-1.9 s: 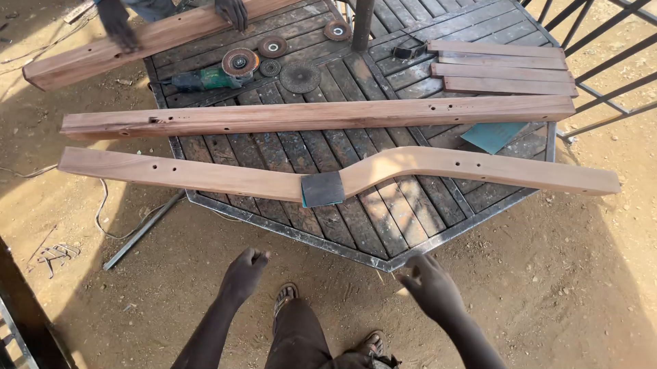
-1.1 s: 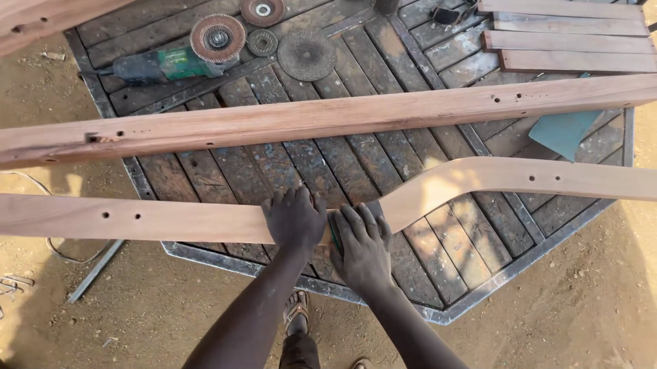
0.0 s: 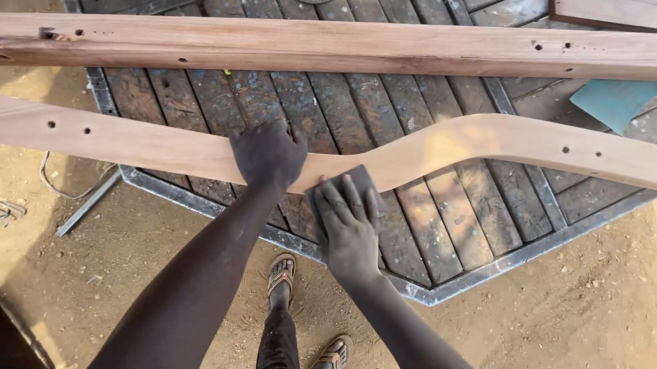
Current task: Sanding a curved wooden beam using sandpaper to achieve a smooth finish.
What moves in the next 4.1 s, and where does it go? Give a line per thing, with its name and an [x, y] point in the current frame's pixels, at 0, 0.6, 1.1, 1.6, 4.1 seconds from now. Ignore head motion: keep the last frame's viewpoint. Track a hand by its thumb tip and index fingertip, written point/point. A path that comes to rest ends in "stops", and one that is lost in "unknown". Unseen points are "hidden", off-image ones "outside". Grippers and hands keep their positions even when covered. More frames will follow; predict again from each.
dark folded sandpaper: [345, 199] [385, 190] [432, 187] [351, 201] [352, 172]
right hand: [309, 223]/[313, 191] [374, 211]/[372, 185] [396, 192]/[411, 170] [324, 233]/[317, 206] [334, 187]/[337, 166]

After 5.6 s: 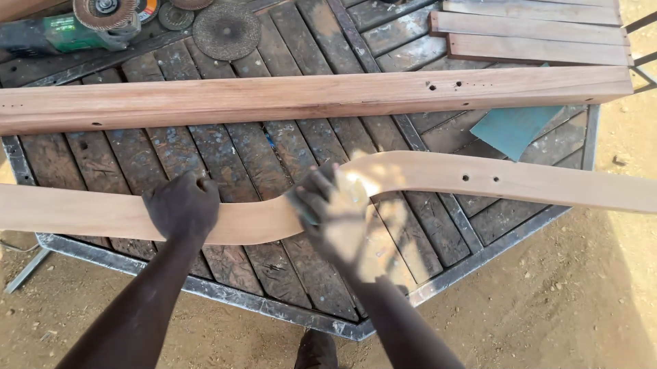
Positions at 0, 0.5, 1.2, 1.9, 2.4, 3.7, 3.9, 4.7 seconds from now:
curved wooden beam: [293, 213] [311, 202] [296, 208] [298, 206] [293, 207] stops
dark folded sandpaper: [324, 197] [365, 191] [517, 195] [489, 192] [518, 195] [455, 195] [415, 202] [509, 194]
left hand: [207, 178]/[204, 192] [303, 165]/[293, 187] [294, 173]/[285, 186] stops
right hand: [298, 213]/[297, 191] [354, 220]/[348, 197] [493, 191]/[500, 180] [469, 188]/[471, 176] [481, 194]/[493, 181] [422, 208]/[428, 187] [403, 212]/[408, 192] [482, 197]/[497, 178]

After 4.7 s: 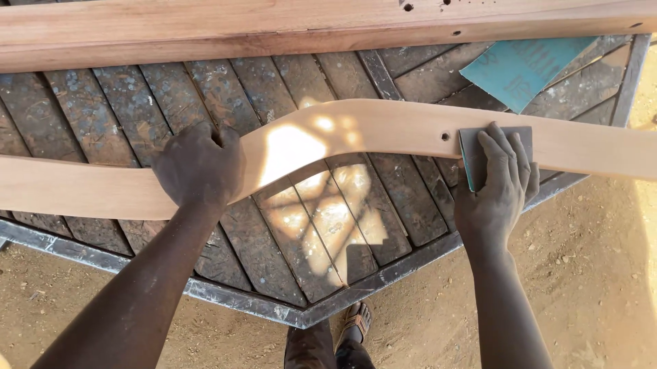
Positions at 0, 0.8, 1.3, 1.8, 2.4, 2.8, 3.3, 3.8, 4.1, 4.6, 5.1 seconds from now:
dark folded sandpaper: [496, 157] [525, 152] [494, 145] [413, 129] [377, 127] [341, 138] [336, 136] [290, 154] [341, 131] [288, 159] [331, 149]
left hand: [218, 129]/[216, 151] [220, 131]/[217, 149] [219, 124]/[218, 144] [220, 119]/[217, 138] [224, 114]/[217, 137] [218, 117]/[219, 143] [216, 113]/[220, 140] [210, 110]/[214, 132] [206, 110]/[207, 126] [208, 111]/[208, 126] [200, 109]/[205, 124]
right hand: [459, 161]/[481, 135] [493, 157]/[502, 126] [448, 144]/[460, 119] [389, 154]/[394, 113] [349, 132]/[358, 110] [357, 130]/[353, 129] [322, 158]/[317, 125] [410, 137]/[412, 105] [317, 138]/[323, 119] [287, 147]/[295, 153] [355, 178]/[360, 150]

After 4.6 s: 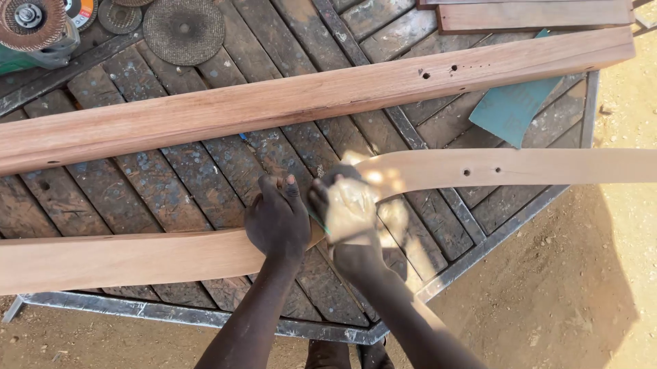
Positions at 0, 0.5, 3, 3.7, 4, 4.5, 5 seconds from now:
curved wooden beam: [293, 230] [293, 228] [308, 214] [307, 222] stops
dark folded sandpaper: [339, 198] [378, 187] [363, 227] [339, 251] [362, 221] [311, 258] [326, 243]
left hand: [288, 175]/[280, 183] [285, 175]/[279, 183] [174, 213]/[180, 229] [184, 212]/[184, 231] [186, 213]/[183, 230] [182, 217]/[185, 233] [183, 218]/[183, 231]
right hand: [337, 188]/[345, 192] [401, 208]/[404, 186] [329, 241]/[326, 215] [291, 283]/[278, 258] [319, 256]/[312, 244] [299, 274]/[296, 250] [306, 268]/[294, 249]

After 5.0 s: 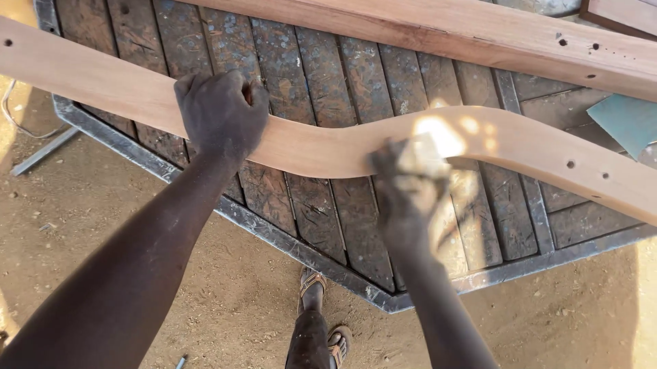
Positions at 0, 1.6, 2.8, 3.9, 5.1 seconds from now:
curved wooden beam: [378, 147] [385, 146] [362, 153] [368, 140] [440, 150]
dark folded sandpaper: [408, 164] [459, 170] outside [585, 156] outside
left hand: [258, 86]/[251, 102] [260, 86]/[253, 103] [257, 85]/[248, 101] [453, 107]/[471, 93] [540, 128]/[509, 116]
right hand: [371, 187]/[369, 159] [416, 182]/[422, 147] outside/[651, 194] [540, 164]/[565, 138] outside

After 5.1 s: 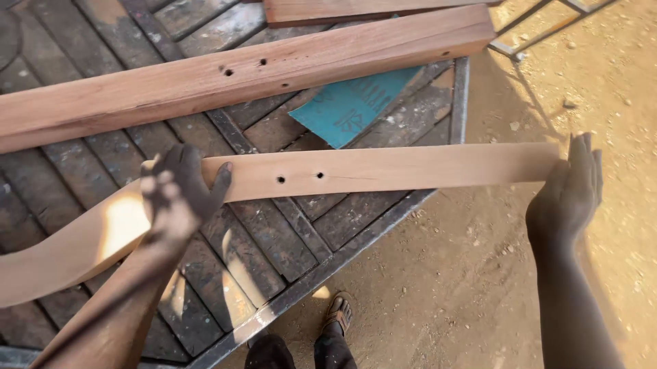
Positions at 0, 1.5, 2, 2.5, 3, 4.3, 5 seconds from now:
curved wooden beam: [67, 256] [60, 253] outside outside [42, 171] [19, 316] outside
dark folded sandpaper: [571, 164] outside outside outside [214, 349] outside outside
left hand: [230, 164]/[199, 165] [41, 289]/outside outside/[4, 237] outside [29, 209]/outside outside outside
right hand: [562, 166]/[567, 138] outside/[136, 364] outside outside [214, 339]/[212, 342] outside outside

